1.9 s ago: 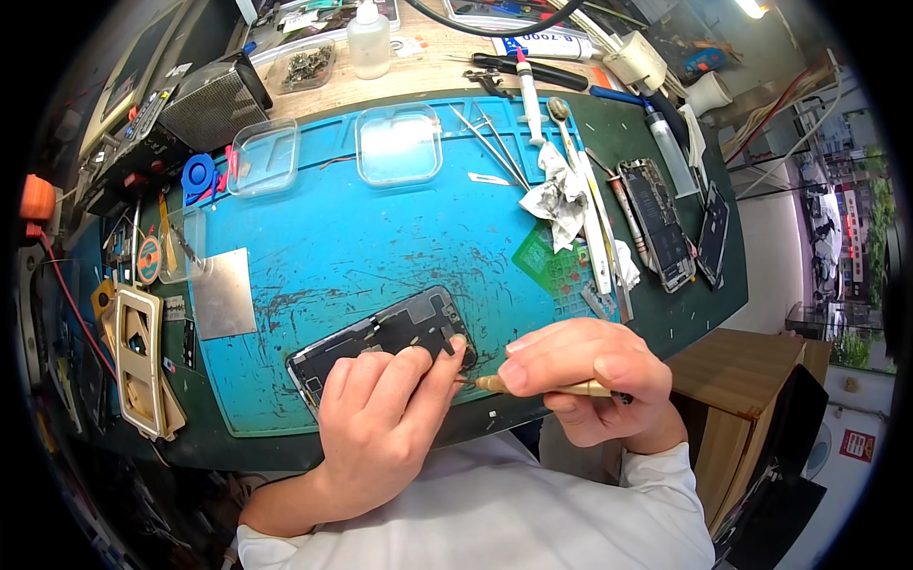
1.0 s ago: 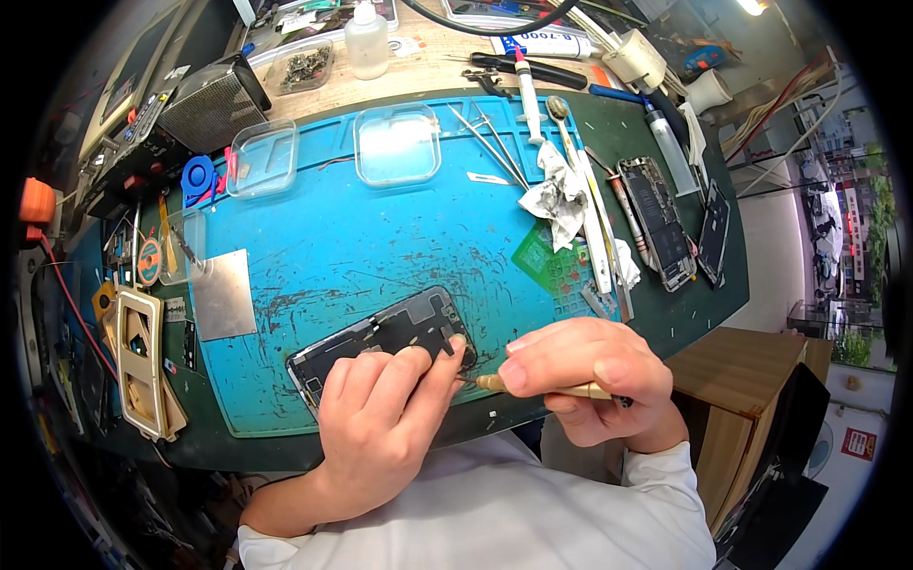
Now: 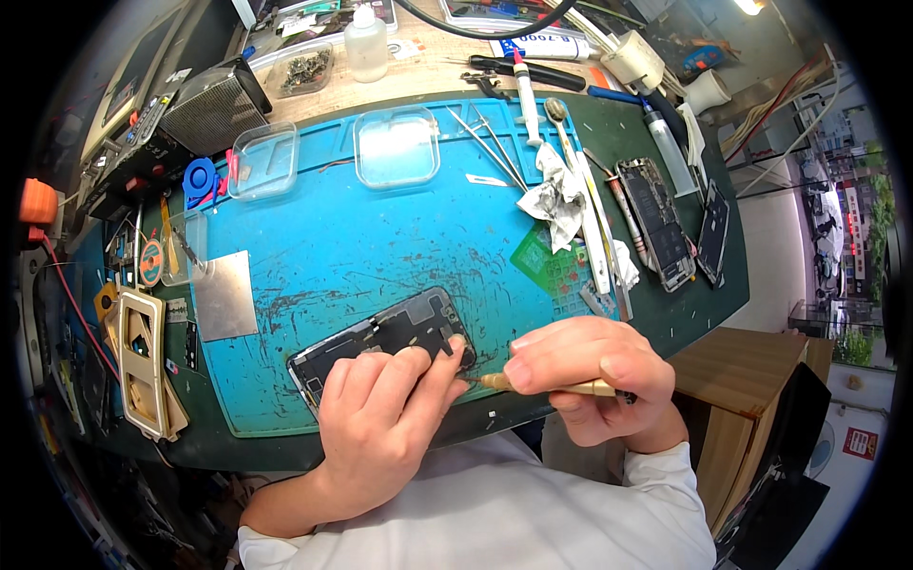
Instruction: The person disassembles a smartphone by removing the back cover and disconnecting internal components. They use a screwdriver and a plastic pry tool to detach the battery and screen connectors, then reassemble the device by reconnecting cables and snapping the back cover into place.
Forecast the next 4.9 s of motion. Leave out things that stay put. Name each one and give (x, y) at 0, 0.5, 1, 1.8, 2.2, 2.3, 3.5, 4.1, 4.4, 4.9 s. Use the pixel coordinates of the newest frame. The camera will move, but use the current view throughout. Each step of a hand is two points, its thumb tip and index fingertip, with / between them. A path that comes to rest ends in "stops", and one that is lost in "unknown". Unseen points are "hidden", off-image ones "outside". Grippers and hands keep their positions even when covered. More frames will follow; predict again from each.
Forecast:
gold precision screwdriver: (553, 386) (552, 360) (522, 375) hidden hidden hidden hidden (579, 279) (480, 304) (347, 276)
left hand: (452, 388)/(451, 346) (454, 389)/(453, 347) (450, 388)/(451, 346) (427, 379)/(432, 368) (425, 381)/(429, 366) (426, 380)/(433, 363) (434, 381)/(435, 358) (440, 381)/(434, 349) (440, 400)/(445, 369) (272, 372)/(261, 363)
right hand: (538, 392)/(571, 352) (532, 370)/(552, 326) (501, 386)/(496, 380) (482, 386)/(442, 357) (482, 396)/(444, 361) (484, 389)/(450, 351) (489, 395)/(467, 334) (571, 295)/(612, 179) (487, 318)/(529, 228) (355, 278)/(354, 228)

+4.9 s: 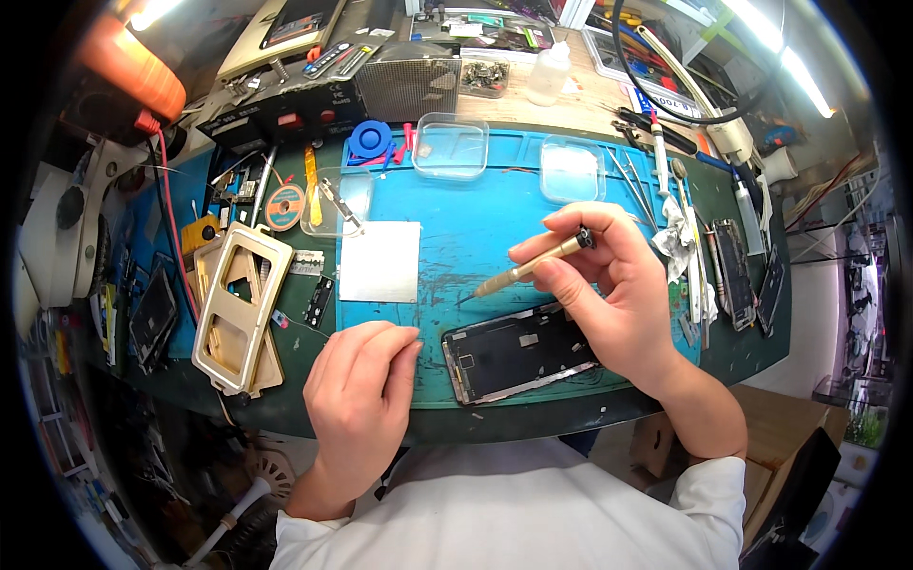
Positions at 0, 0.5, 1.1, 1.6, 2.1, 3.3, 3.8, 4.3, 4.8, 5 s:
gold precision screwdriver: (531, 266) (528, 279) (520, 290) (521, 291) (528, 294) (658, 329) (707, 289) (663, 325) (672, 319) (674, 322)
left hand: (404, 343)/(403, 332) (431, 332)/(419, 315) (425, 326)/(419, 322) (426, 327)/(421, 324) (428, 327)/(423, 324) (520, 338)/(524, 335) (521, 376)/(540, 360) (552, 404)/(568, 356) (552, 405)/(573, 354) (561, 400)/(575, 355)
right hand: (539, 269)/(546, 228) (543, 283)/(548, 234) (535, 295)/(539, 252) (534, 295)/(544, 249) (541, 297)/(546, 250) (647, 339)/(686, 285) (689, 299)/(725, 229) (648, 338)/(677, 295) (645, 331)/(686, 274) (641, 334)/(678, 278)

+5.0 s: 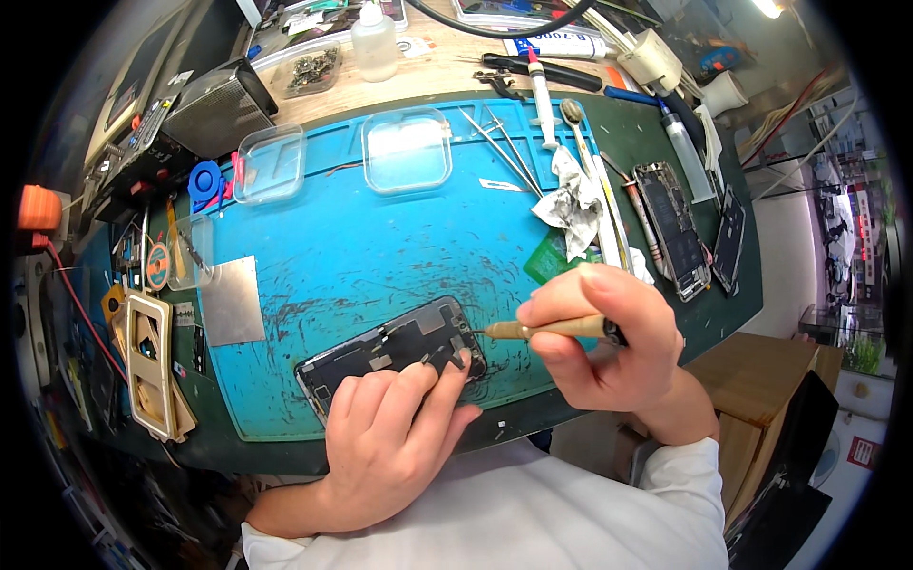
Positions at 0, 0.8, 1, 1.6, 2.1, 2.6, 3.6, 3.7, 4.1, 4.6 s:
gold precision screwdriver: (553, 329) (550, 396) (550, 396) (549, 396) (553, 342) (540, 341) hidden hidden hidden (504, 338)
left hand: (460, 412)/(459, 365) (455, 398)/(457, 363) stops
right hand: (518, 343)/(541, 273) (514, 411)/(543, 366) (515, 411)/(546, 365) (516, 410)/(547, 363) (520, 357)/(543, 313) (509, 355)/(531, 307) (499, 361)/(456, 327) (499, 359)/(454, 318) (476, 359)/(450, 321) (493, 346)/(466, 292)

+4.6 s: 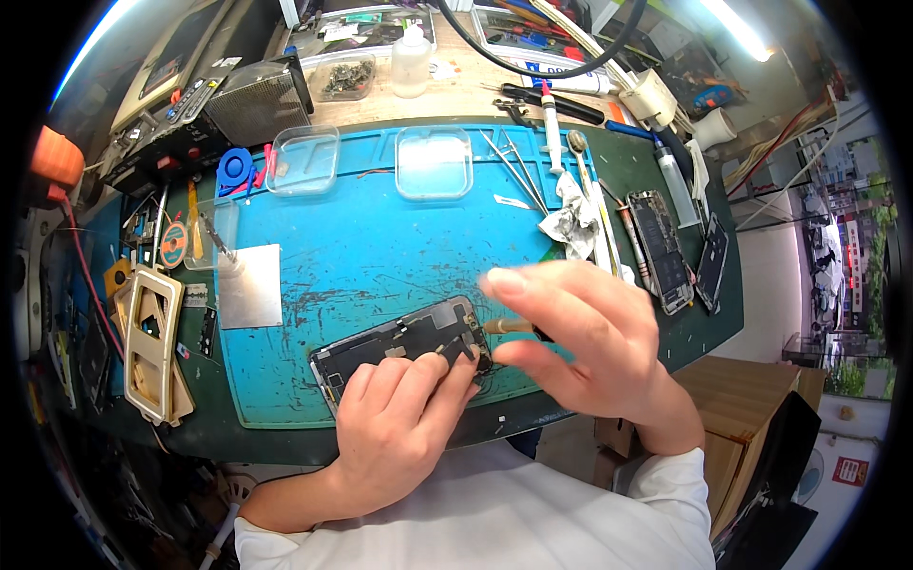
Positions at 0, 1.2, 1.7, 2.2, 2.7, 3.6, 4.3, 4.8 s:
gold precision screwdriver: (516, 328) (525, 314) (526, 316) (519, 309) (647, 214) hidden hidden hidden
black phone screen assembly: (399, 351) (399, 351) (399, 351) (404, 358) (405, 348) (385, 255) (371, 295) (390, 271)
left hand: (462, 392)/(463, 358) (454, 436)/(464, 412) (280, 417)/(273, 402) (365, 410)/(323, 349) (373, 403)/(358, 326) (357, 326)/(377, 249) (337, 322)/(356, 294) (326, 361)/(294, 205)
right hand: (504, 338)/(490, 283) (513, 321)/(510, 255) (525, 318)/(516, 256) (513, 311)/(503, 240) (634, 234)/(658, 190) (413, 316)/(421, 294) (407, 338)/(416, 329) (444, 315)/(407, 273)

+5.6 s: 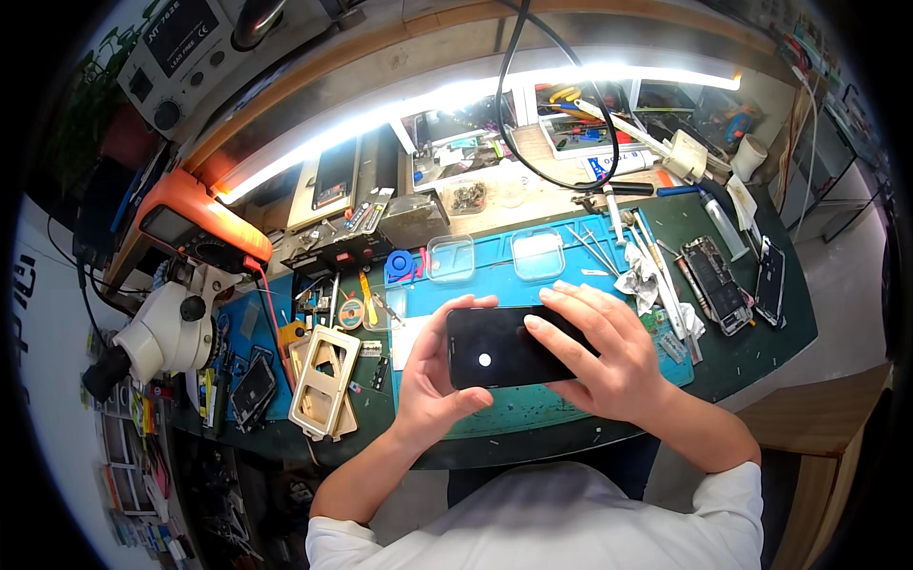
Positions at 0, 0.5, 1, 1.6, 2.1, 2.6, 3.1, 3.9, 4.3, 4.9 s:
black phone screen assembly: (519, 346) (532, 373) (648, 336) (535, 400) (488, 404) (403, 394) (349, 352) hidden hidden (372, 170)
opened phone body with battery: (716, 284) (716, 284) (716, 284) (716, 284) (721, 268) (334, 171) (302, 194) stops
left hand: (491, 401)/(465, 294) (453, 347)/(472, 332) (511, 400)/(499, 327) (527, 413)/(540, 352) (471, 409)/(500, 353) (384, 404)/(403, 347) (326, 348)/(329, 328) (399, 460)/(340, 450) (366, 470)/(320, 469) (300, 305)/(342, 277)
right hand: (542, 374)/(533, 323) (539, 404)/(528, 351) (647, 381)/(651, 315) (648, 359)/(678, 305) (714, 303)/(743, 258) (343, 203)/(368, 141) (351, 316)/(337, 278) (404, 93)/(410, 98) (391, 107)/(405, 108) (401, 158)/(398, 157)

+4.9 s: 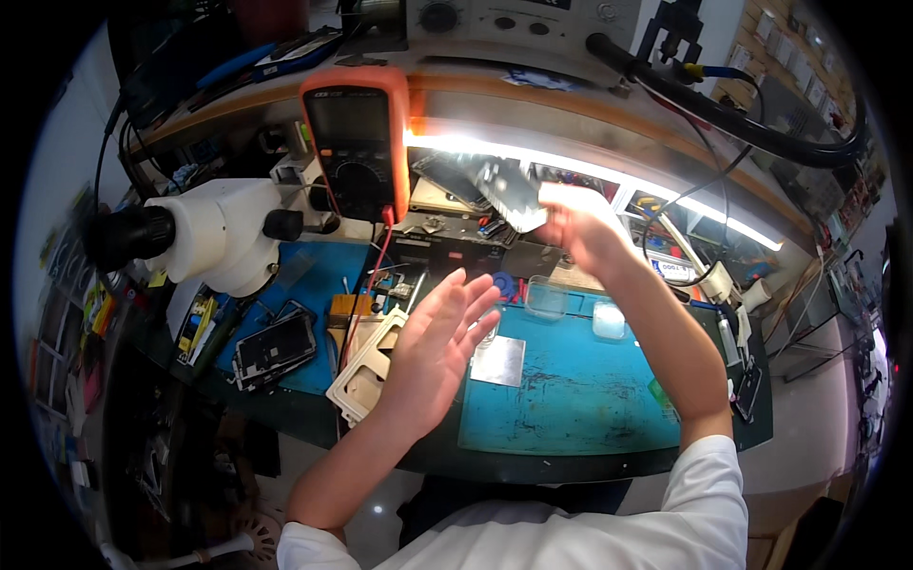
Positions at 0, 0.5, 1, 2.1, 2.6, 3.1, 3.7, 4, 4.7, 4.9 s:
black phone screen assembly: (506, 192) (490, 336) (450, 399) (607, 353) (615, 353) (597, 356) (596, 363) (597, 364) (609, 362) (606, 362)
opened phone body with battery: (449, 180) (449, 180) (498, 185) (595, 405) stops
left hand: (448, 282)/(462, 273) (475, 344)/(489, 336) (433, 418)/(449, 409) (538, 420)/(549, 387) (545, 425)/(552, 344) (561, 370)/(574, 314) (559, 367)/(566, 323) (564, 365)/(569, 331) (578, 369)/(584, 334) (577, 368)/(583, 337)
right hand: (541, 197)/(534, 194) (514, 187)/(518, 194) (544, 188)/(538, 187) (643, 359)/(637, 341) (652, 351)/(648, 338) (632, 352)/(624, 336) (631, 358)/(621, 345) (631, 363)/(624, 348) (639, 360)/(633, 346) (641, 361)/(633, 348)

